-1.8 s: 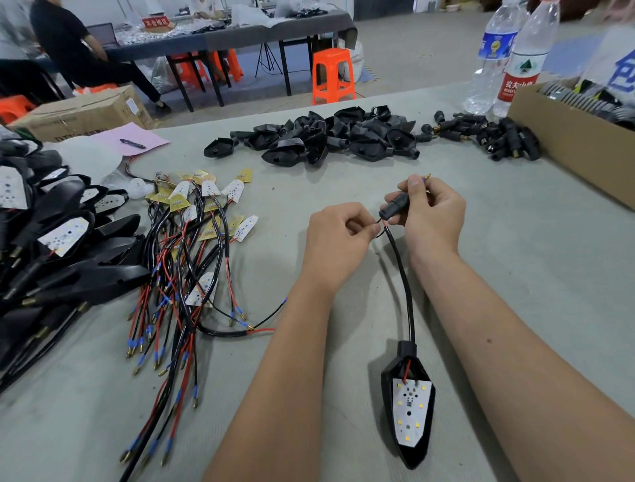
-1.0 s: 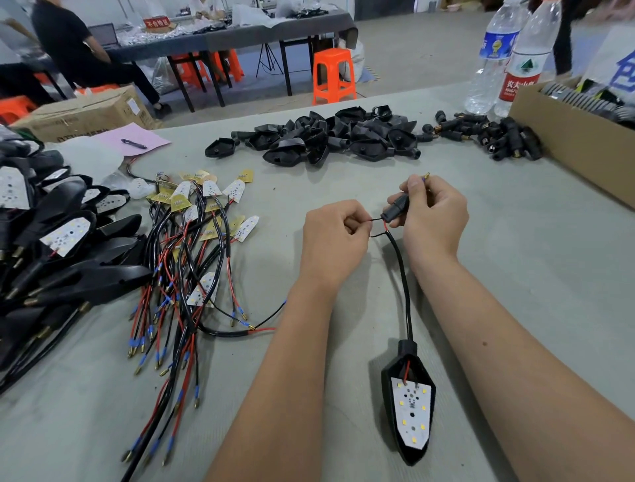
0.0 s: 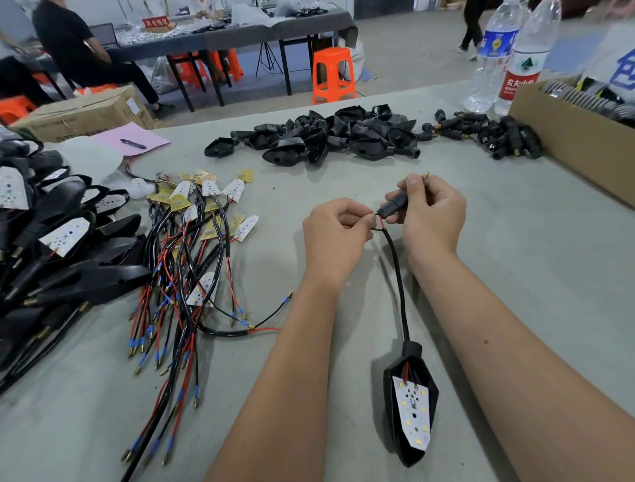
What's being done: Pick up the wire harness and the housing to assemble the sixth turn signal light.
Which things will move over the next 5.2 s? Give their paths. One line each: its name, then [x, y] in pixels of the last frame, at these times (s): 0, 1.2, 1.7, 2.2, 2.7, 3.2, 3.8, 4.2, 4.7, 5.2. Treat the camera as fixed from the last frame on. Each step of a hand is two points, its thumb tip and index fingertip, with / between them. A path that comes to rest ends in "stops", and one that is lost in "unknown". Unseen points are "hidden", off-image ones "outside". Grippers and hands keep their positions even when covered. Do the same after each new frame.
black turn signal housing with LED board and cable: [411, 405] [412, 407] [410, 395] [412, 416] [408, 413] [339, 365] [345, 356] [345, 359] [344, 357] [346, 339]
black rubber stem with brass thread: [394, 205] [391, 202] [390, 202] [395, 203] [400, 217] [391, 202] [392, 203] [382, 203] [383, 214] [383, 223]
left hand: [367, 222]/[371, 220] [366, 219]/[372, 219] [370, 227]/[372, 222] [390, 218]/[383, 217] [392, 239]/[385, 238] [367, 231]/[372, 236] [366, 226]/[371, 233] [362, 220]/[370, 229] [377, 223]/[380, 228] [376, 230]/[376, 243]
right hand: [416, 177]/[400, 191] [412, 173]/[424, 173] [408, 171]/[413, 176] [407, 172]/[393, 185] [428, 170]/[413, 181] [413, 173]/[410, 180] [410, 181]/[405, 188] [400, 180]/[395, 183] [415, 180]/[408, 184] [413, 184]/[416, 185]

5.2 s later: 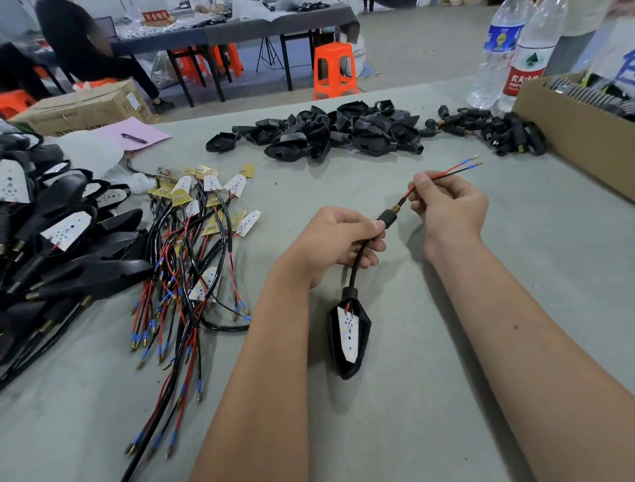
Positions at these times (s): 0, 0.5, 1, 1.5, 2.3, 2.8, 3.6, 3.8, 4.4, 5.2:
black turn signal housing with LED board and cable: [348, 335] [350, 308] [352, 268] [337, 249] [326, 215] [329, 213] [353, 231] [352, 232] [350, 234] [349, 215]
black rubber stem with brass thread: [386, 219] [380, 210] [387, 218] [367, 194] [373, 196] [372, 196] [378, 198] [375, 200] [375, 200] [387, 195]
left hand: [379, 226]/[379, 239] [373, 218]/[374, 231] [376, 233]/[380, 235] [351, 233]/[349, 219] [349, 226]/[341, 213] [350, 222]/[346, 210] [364, 211]/[365, 211] [363, 212]/[364, 215] [363, 209]/[363, 213] [334, 216]/[347, 215]
right hand: [417, 180]/[419, 181] [396, 180]/[393, 188] [453, 171]/[451, 177] [431, 163]/[425, 172] [385, 178]/[374, 188] [384, 182]/[376, 191] [389, 178]/[380, 188] [383, 181]/[378, 194] [385, 179]/[378, 190] [410, 177]/[406, 189]

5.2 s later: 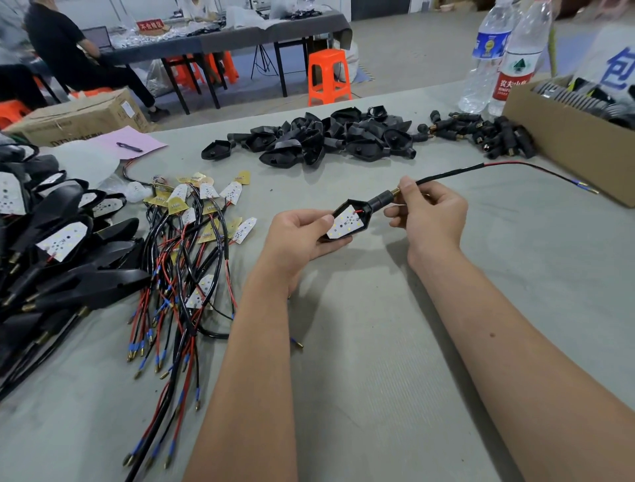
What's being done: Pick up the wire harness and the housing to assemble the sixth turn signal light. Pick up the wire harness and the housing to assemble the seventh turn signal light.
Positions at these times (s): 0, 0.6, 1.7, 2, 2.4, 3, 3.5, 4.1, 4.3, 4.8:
black turn signal housing with LED board and cable: [344, 221] [342, 217] [340, 218] [322, 212] [289, 163] [63, 173] [36, 181] [95, 197] stops
black rubber stem with brass thread: [381, 200] [380, 199] [376, 202] [354, 210] [294, 195] hidden hidden hidden hidden hidden
wire harness with white LED board: hidden hidden hidden hidden hidden hidden hidden [237, 260] [268, 235] [388, 203]
second wire harness with white LED board: hidden hidden hidden hidden hidden hidden hidden hidden [212, 237] [338, 219]
left hand: [330, 221]/[342, 221] [329, 213]/[334, 216] [327, 214]/[329, 218] [300, 198]/[305, 209] [263, 176]/[309, 194] outside outside [206, 225]/[211, 228] [220, 195]/[238, 223] [346, 199]/[351, 204]
right hand: [403, 182]/[400, 194] [404, 182]/[400, 192] [400, 179]/[394, 194] [376, 180]/[381, 195] [293, 208]/[295, 207] [19, 232]/[33, 187] outside/[7, 208] [218, 227]/[235, 237] [256, 185]/[256, 204] [380, 171]/[379, 176]

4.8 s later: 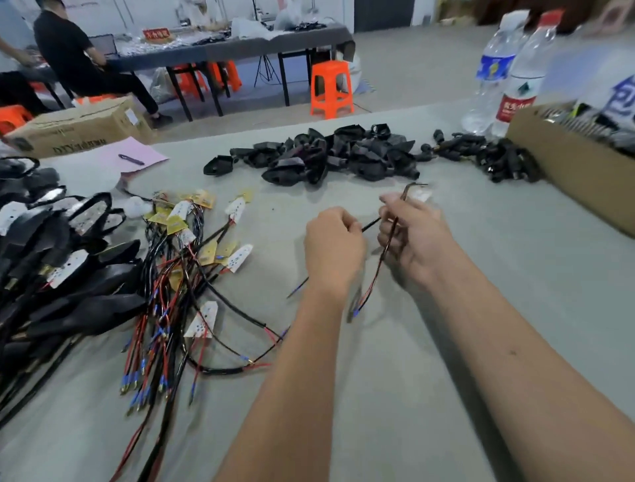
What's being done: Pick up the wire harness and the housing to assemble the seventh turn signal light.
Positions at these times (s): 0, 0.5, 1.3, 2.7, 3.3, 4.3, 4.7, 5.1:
wire harness with white LED board: [393, 229] [410, 215] [418, 212] [399, 211] [387, 211] [384, 213] [342, 205] [318, 245]
second wire harness with white LED board: [342, 244] [290, 231] stops
black plastic turn signal housing: [369, 170] [369, 170] [390, 170] [349, 235] [358, 241] [417, 206] [433, 203] [397, 214]
left hand: [351, 223]/[355, 228] [340, 184]/[337, 177] [411, 173]/[375, 168] [339, 258]/[328, 240] [349, 251]/[333, 242] [335, 251]/[332, 247] [244, 240]/[241, 233] [269, 222]/[254, 211]
right hand: [386, 196]/[385, 201] [402, 209]/[402, 206] [397, 221]/[401, 212] [378, 225]/[385, 220] [357, 234]/[365, 232] [417, 195]/[423, 205] [417, 198]/[441, 192] [393, 200]/[394, 203]

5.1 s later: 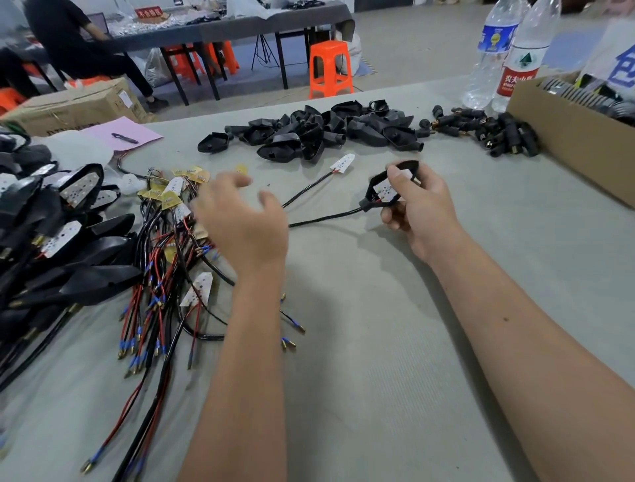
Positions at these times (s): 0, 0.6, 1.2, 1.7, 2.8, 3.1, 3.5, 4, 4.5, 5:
wire harness with white LED board: [313, 221] [285, 236] [314, 234] [311, 237] [308, 236] [302, 227] [312, 298] [321, 297] [316, 305] [315, 304]
black plastic turn signal housing: [391, 185] [375, 195] [434, 216] hidden [427, 210] [434, 228] [387, 381] [380, 401] stops
black rubber stem with brass thread: hidden hidden hidden [507, 137] [342, 216] [337, 238] [329, 271] [371, 191] [380, 188] [382, 199]
left hand: [260, 193]/[245, 182] [349, 220]/[349, 217] [463, 154]/[444, 177] [487, 158]/[468, 172] [292, 255]/[291, 248] [256, 231]/[259, 221] [302, 216]/[315, 216] [321, 209]/[309, 180] [346, 203]/[358, 209] [341, 210]/[354, 206]
right hand: [387, 171]/[388, 174] [387, 174]/[379, 190] [432, 195]/[449, 205] [501, 160]/[494, 141] [331, 223]/[331, 216] [340, 237]/[347, 238] [313, 273]/[314, 269] [360, 196]/[368, 184] [381, 187]/[386, 177] [382, 182]/[372, 177]

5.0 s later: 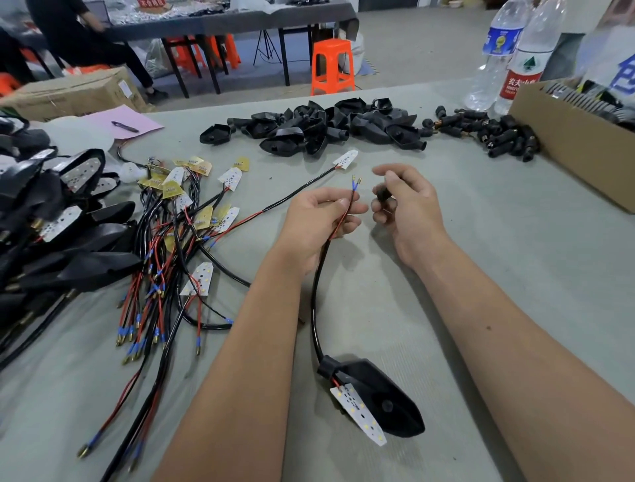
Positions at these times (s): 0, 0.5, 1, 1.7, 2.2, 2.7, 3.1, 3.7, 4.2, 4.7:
wire harness with white LED board: [314, 298] [322, 296] [336, 293] [340, 285] [319, 284] [308, 287] [313, 289] [318, 285] [332, 280] [335, 277]
black plastic turn signal housing: [377, 398] [379, 401] [377, 406] [374, 410] [373, 400] [375, 399] [374, 401] [371, 401] [365, 400] [364, 397]
black rubber stem with brass thread: [385, 195] [380, 197] [386, 191] [371, 210] [376, 201] [383, 190] [379, 190] [377, 189] [377, 185] [369, 194]
left hand: [343, 205]/[356, 201] [341, 206]/[352, 206] [347, 224]/[353, 215] [342, 221]/[339, 211] [324, 229]/[327, 211] [354, 201]/[353, 208] [352, 197]/[349, 208] [346, 212]/[358, 204] [351, 213]/[346, 210] [355, 212]/[342, 204]
right hand: [385, 178]/[376, 173] [367, 182]/[365, 188] [372, 183]/[369, 186] [344, 195]/[359, 213] [357, 192]/[362, 196] [389, 178]/[387, 175] [382, 177]/[382, 178] [375, 183]/[380, 178] [389, 178]/[389, 174] [373, 181]/[370, 180]

